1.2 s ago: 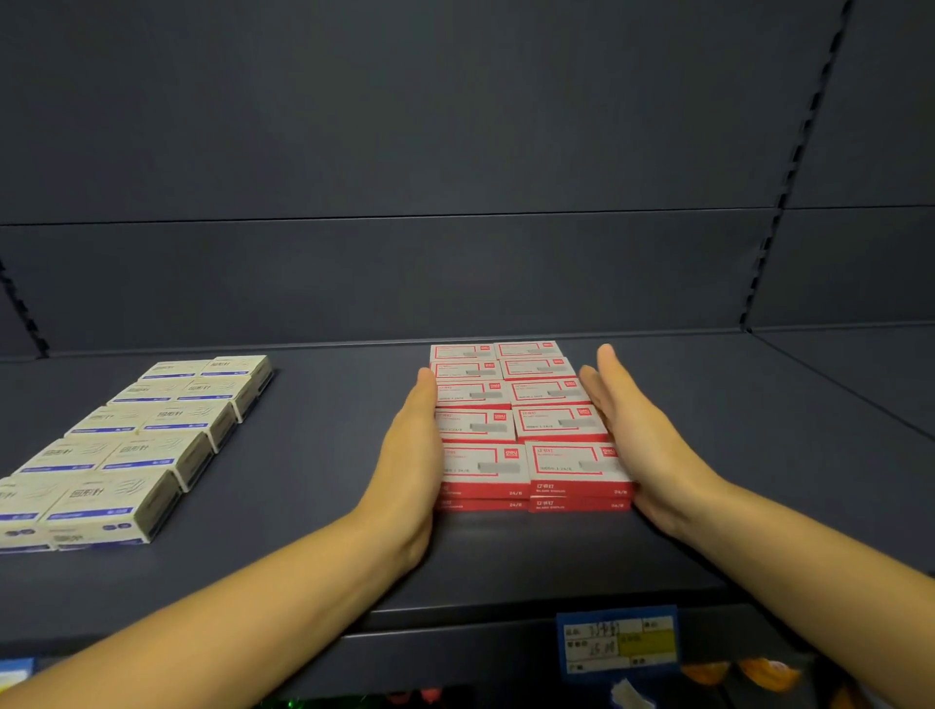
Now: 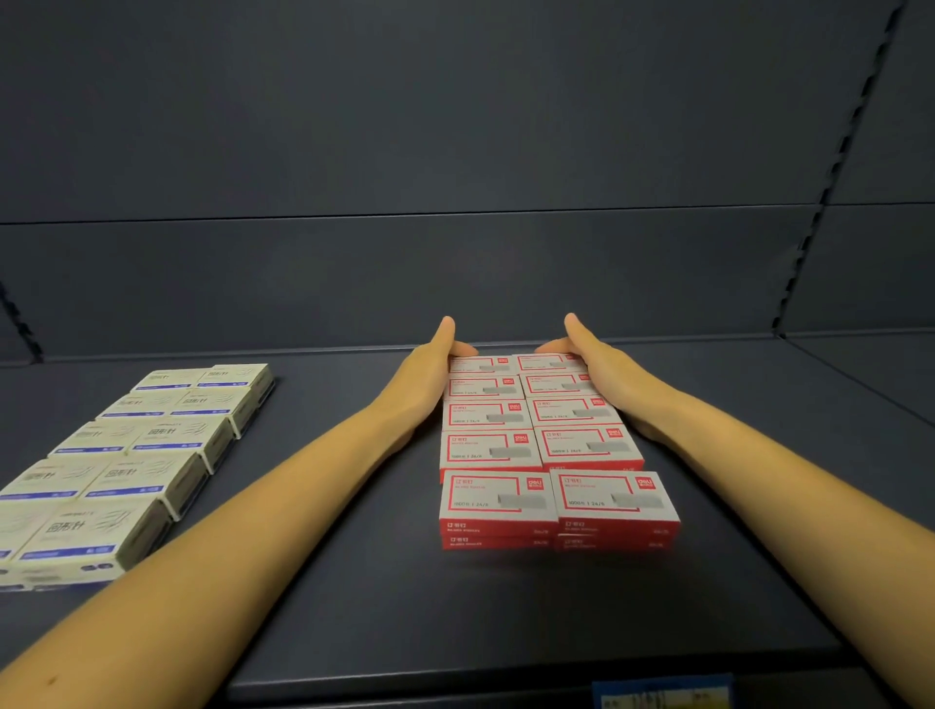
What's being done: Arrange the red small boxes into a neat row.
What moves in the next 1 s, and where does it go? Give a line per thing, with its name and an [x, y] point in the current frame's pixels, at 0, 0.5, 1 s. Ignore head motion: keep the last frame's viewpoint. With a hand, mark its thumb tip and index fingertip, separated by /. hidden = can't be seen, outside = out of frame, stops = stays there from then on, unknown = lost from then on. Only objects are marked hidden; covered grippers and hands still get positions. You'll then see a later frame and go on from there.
left hand: [453, 315]/[490, 359] [442, 358]/[488, 403] [459, 380]/[499, 416]
right hand: [558, 321]/[532, 368] [606, 352]/[566, 378] [619, 371]/[597, 421]

